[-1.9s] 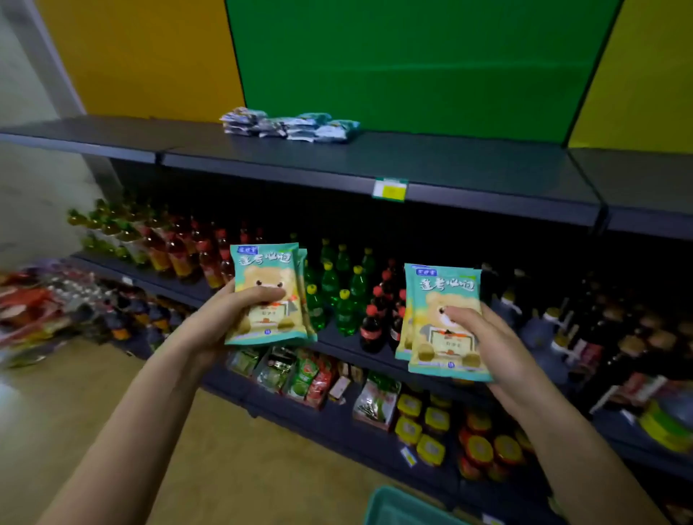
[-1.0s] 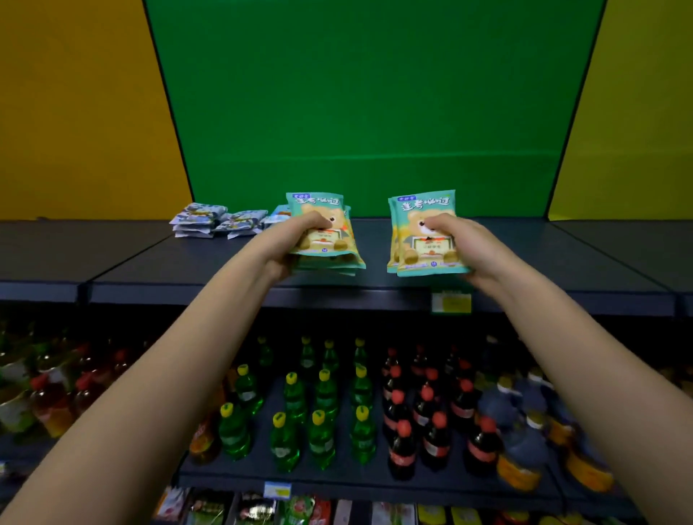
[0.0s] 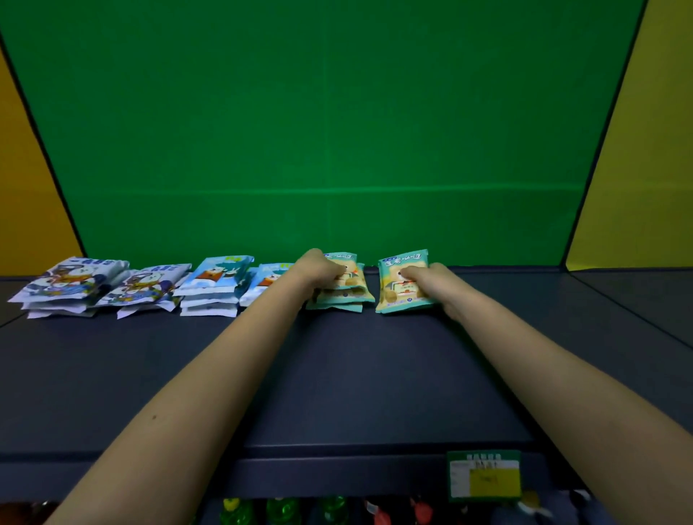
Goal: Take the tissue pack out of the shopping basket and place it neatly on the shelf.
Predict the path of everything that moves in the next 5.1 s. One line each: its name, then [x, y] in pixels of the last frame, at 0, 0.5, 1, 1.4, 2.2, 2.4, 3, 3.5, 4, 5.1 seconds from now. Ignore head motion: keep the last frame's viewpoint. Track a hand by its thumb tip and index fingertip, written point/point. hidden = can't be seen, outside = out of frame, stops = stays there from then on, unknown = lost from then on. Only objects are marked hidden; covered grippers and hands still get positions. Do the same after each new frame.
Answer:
left hand: [344, 265]/[328, 275] [305, 280]/[302, 278] outside outside outside outside outside outside outside unknown
right hand: [400, 270]/[406, 279] [451, 291]/[442, 288] outside outside outside outside outside outside outside unknown

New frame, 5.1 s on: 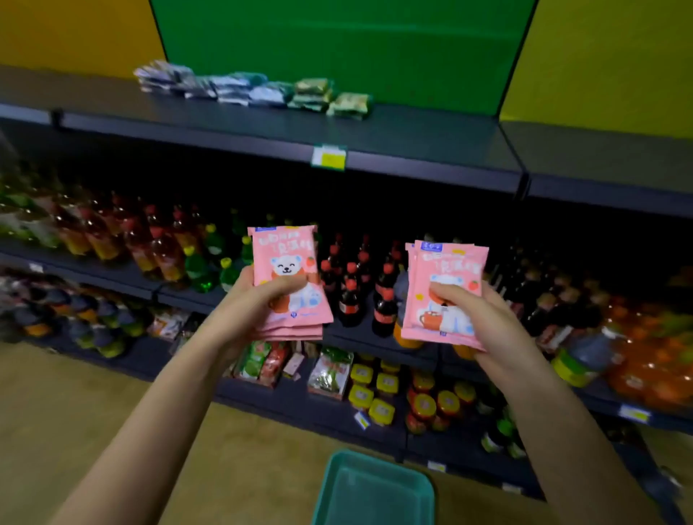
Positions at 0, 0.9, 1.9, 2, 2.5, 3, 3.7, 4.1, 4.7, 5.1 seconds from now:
stack of pink tissue packs: [289, 281] [317, 85] [399, 112] [402, 112] [414, 106] stops
stack of pink tissue packs: [445, 293] [402, 104] [447, 117] [448, 119] [467, 115] stops
white cartoon tissue pack: [163, 71] [163, 71] [163, 71] [163, 71] [163, 71] [163, 71] [168, 67] [159, 59] [133, 98] [121, 88]
white cartoon tissue pack: [196, 84] [196, 84] [196, 84] [196, 84] [196, 84] [196, 84] [197, 81] [202, 82] [179, 106] [172, 99]
left hand: [307, 282]/[291, 268] [319, 78]/[319, 79] [402, 87]/[392, 96] [400, 86]/[387, 89] [281, 54]/[280, 60] [130, 56]/[128, 59] [180, 67]/[160, 66] [169, 55]/[149, 52] [129, 71]/[142, 72] [97, 93]/[130, 75]
right hand: [432, 287]/[429, 271] [380, 94]/[382, 93] [441, 100]/[450, 113] [445, 100]/[459, 113] [362, 57]/[362, 60] [200, 63]/[202, 67] [176, 68]/[207, 64] [177, 69]/[207, 58] [148, 80]/[176, 79] [145, 92]/[164, 81]

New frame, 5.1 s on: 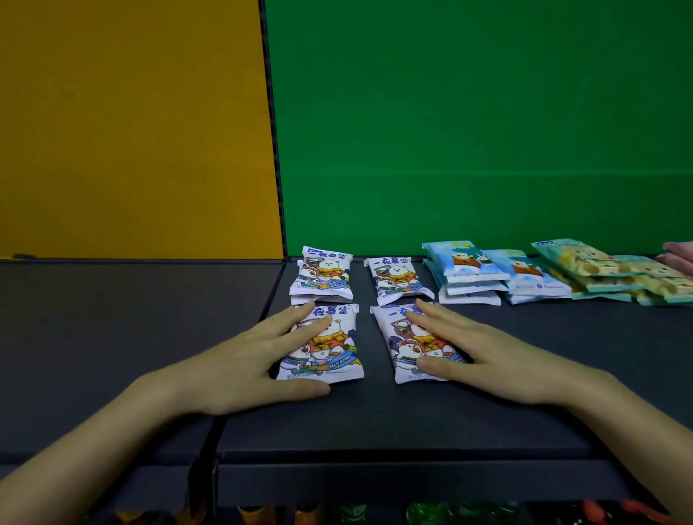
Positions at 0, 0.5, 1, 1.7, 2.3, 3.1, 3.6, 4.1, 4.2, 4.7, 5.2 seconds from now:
blue cartoon tissue pack: [465, 261] [465, 261] [465, 261] [465, 261] [465, 261] [474, 262] [518, 339] [534, 349] [531, 344] stops
blue cartoon tissue pack: [525, 272] [525, 272] [525, 272] [525, 272] [525, 272] [509, 271] [584, 336] [602, 343] [597, 341] [607, 336] [607, 336]
left hand: [324, 395]/[342, 316] [316, 261]/[313, 262] [315, 261]/[322, 258] [379, 281]/[383, 279] [425, 244]/[423, 240] [502, 253]/[451, 242] [552, 335]/[481, 304] [562, 377]/[545, 321] [558, 373]/[539, 318] [579, 303]/[522, 313] [619, 229]/[564, 238]
right hand: [423, 367]/[397, 309] [334, 268]/[348, 284] [336, 271]/[335, 273] [401, 281]/[412, 284] [505, 244]/[489, 237] [494, 262]/[515, 238] [575, 332]/[572, 303] [615, 371]/[569, 310] [610, 367]/[565, 307] [616, 332]/[576, 302] [675, 262]/[663, 260]

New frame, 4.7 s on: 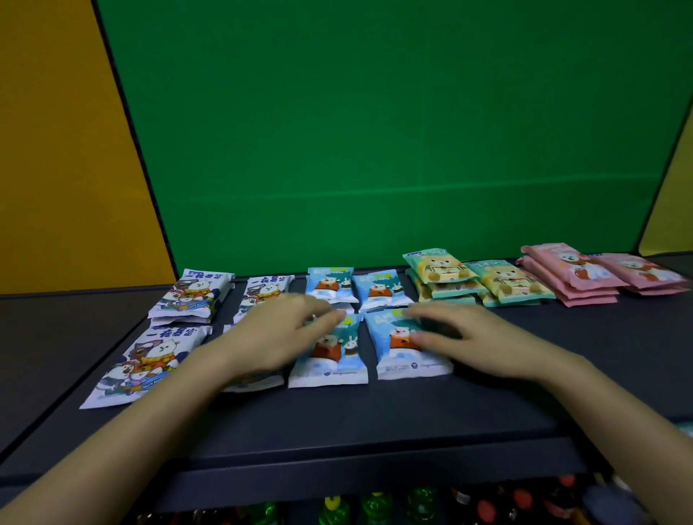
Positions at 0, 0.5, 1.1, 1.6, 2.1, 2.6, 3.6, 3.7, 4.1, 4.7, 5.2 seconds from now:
stack of teal and yellow tissue packs: [443, 275] [443, 275] [443, 275] [443, 275] [443, 275] [443, 275] [441, 280] [442, 281] [429, 277] stops
teal and yellow tissue pack: hidden hidden [435, 277] [477, 307] [491, 344] [485, 339] stops
teal and yellow tissue pack: hidden hidden [489, 281] [543, 326] [566, 340] stops
pink bear tissue pack: hidden hidden hidden hidden hidden hidden hidden hidden hidden [582, 266] [598, 265]
pink bear tissue pack: hidden hidden hidden hidden hidden hidden hidden hidden hidden [629, 271] outside
left hand: [353, 312]/[340, 323] [446, 240]/[413, 249] [470, 266]/[415, 250] [522, 301]/[460, 275] [527, 380]/[505, 319] [473, 267]/[441, 257] [434, 276]/[419, 272] [438, 264]/[419, 255] [537, 245]/[525, 247] [625, 263]/[564, 268] [635, 256]/[572, 250]
right hand: [408, 336]/[394, 310] [512, 266]/[510, 265] [475, 276]/[505, 259] [534, 317]/[533, 285] [589, 369]/[540, 315] [511, 276]/[493, 258] [467, 278]/[460, 273] [498, 263]/[484, 250] [632, 252]/[620, 243] [608, 266]/[636, 255] outside

